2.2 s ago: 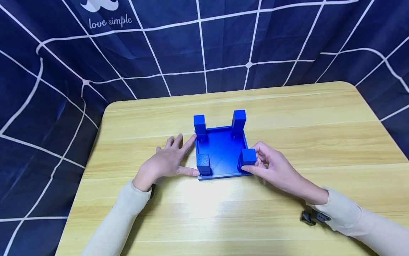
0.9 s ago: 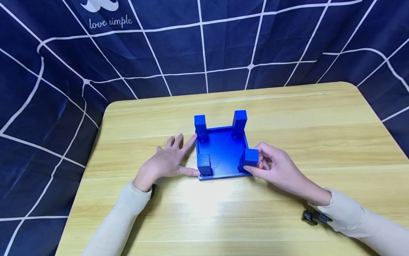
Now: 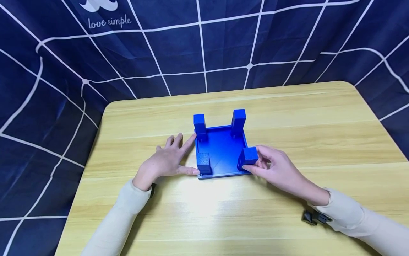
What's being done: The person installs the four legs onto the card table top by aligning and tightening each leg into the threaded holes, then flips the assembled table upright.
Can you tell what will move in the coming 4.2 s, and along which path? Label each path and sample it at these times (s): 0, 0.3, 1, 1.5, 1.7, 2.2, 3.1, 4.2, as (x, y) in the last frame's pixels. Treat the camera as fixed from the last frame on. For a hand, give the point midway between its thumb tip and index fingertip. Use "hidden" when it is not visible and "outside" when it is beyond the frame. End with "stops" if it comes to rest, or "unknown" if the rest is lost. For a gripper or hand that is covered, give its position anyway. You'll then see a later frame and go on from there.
blue square table top: (223, 151) (223, 151) (223, 151) (223, 151) (223, 151) (223, 151) (223, 152) (233, 125)
right hand: (256, 167) (259, 169) (262, 171) (261, 144) (258, 144) (248, 146) (250, 150) (265, 134)

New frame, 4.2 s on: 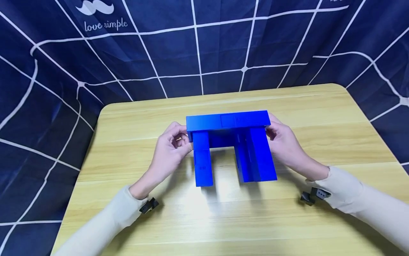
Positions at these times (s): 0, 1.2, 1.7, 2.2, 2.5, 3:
blue square table top: (228, 126) (233, 139) (230, 139) (230, 140) (230, 138) (228, 135)
left hand: (198, 140) (204, 140) (204, 135) (206, 135) (206, 134) (207, 130)
right hand: (260, 134) (268, 139) (267, 136) (265, 132) (265, 129) (263, 126)

